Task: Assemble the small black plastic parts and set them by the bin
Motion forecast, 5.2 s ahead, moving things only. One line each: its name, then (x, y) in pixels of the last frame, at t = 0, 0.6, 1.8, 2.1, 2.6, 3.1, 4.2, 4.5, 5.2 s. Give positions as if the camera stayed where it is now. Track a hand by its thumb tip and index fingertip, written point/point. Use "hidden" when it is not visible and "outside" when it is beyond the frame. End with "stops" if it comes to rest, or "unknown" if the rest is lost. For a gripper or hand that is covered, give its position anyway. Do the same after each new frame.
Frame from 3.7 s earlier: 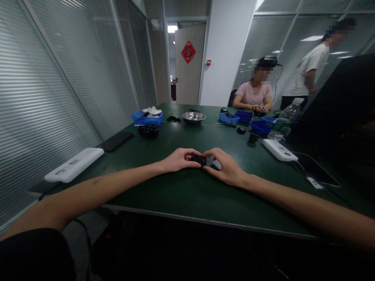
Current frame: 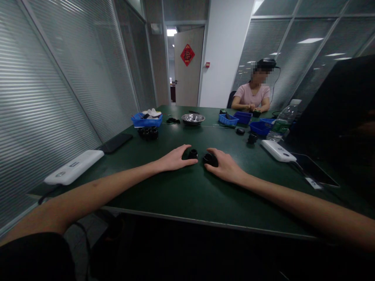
black plastic ring cap: (208, 158) (208, 159) (208, 159) (208, 159) (208, 159) (208, 159) (203, 152) (195, 149) (197, 152)

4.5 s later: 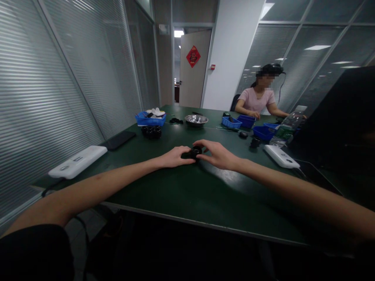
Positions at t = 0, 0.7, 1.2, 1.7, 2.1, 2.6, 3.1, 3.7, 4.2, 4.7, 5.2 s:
black plastic barrel part: (194, 155) (196, 155) (213, 147) (246, 140) stops
black plastic ring cap: (197, 150) (200, 153) (213, 143) (246, 137) stops
black plastic cylinder assembly: hidden hidden hidden hidden hidden hidden (158, 131) (166, 127) (193, 161) (198, 164) (198, 164)
left hand: (195, 162)/(197, 157) (195, 162)/(198, 156) (190, 161)/(196, 153) (190, 161)/(196, 153) (189, 151)/(193, 146) (157, 128)/(151, 120) (157, 136)/(149, 126) (171, 131)/(171, 122) (198, 170)/(206, 152) (202, 173)/(204, 163) (202, 171)/(206, 166)
right hand: (198, 156)/(192, 146) (197, 161)/(194, 149) (214, 151)/(211, 143) (246, 143)/(245, 136) (247, 143)/(247, 135) (245, 143)/(246, 131) (229, 147)/(222, 139) (225, 149)/(220, 145) (200, 167)/(201, 164) (207, 172)/(206, 168) (205, 174)/(202, 171)

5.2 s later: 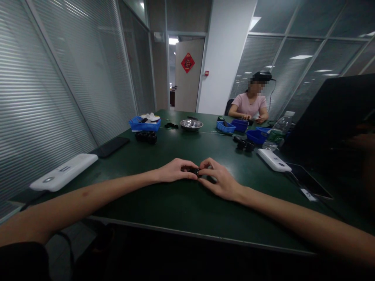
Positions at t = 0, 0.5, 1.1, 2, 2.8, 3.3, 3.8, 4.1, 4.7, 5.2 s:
right hand: (200, 181)/(197, 178) (201, 180)/(197, 177) (200, 176)/(200, 170) (200, 177)/(197, 170) (200, 178)/(197, 169) stops

